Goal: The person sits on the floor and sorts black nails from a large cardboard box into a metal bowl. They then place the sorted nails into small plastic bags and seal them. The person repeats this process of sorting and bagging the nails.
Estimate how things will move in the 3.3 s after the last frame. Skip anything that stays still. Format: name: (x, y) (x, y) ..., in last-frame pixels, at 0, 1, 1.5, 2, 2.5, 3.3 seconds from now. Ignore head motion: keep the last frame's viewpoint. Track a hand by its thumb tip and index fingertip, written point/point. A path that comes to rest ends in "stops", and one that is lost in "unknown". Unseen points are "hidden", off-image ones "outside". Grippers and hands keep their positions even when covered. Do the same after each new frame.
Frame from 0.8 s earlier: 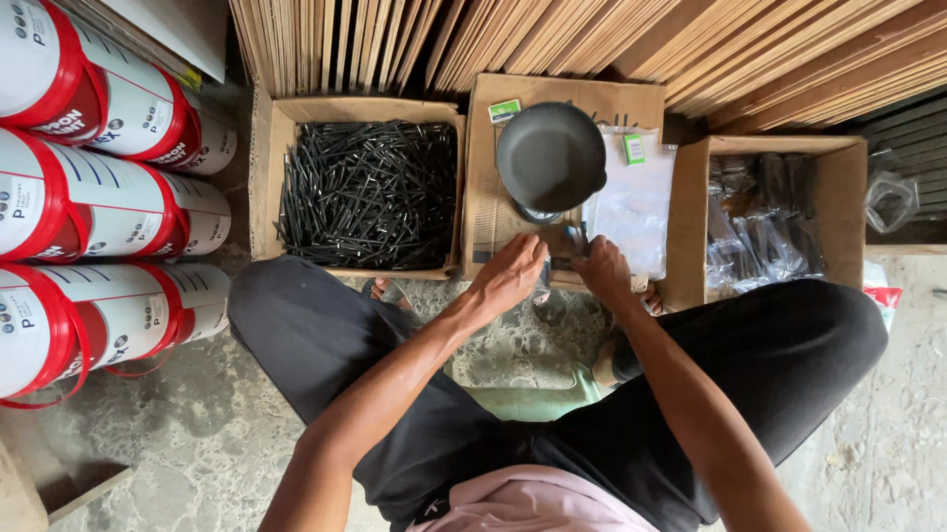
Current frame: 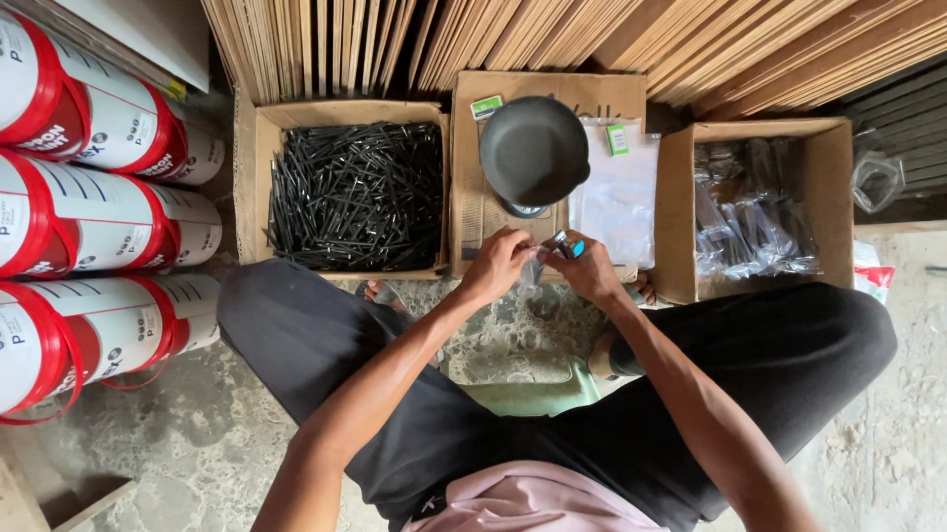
left hand: (533, 252)/(531, 249) (539, 262)/(534, 265) (538, 261)/(543, 261) (533, 267)/(540, 257) (535, 275)/(535, 264) (547, 271)/(546, 263)
right hand: (538, 259)/(546, 249) (541, 282)/(548, 250) (539, 281)/(549, 257) (543, 280)/(549, 258) (542, 276)/(547, 268) (561, 262)/(569, 236)

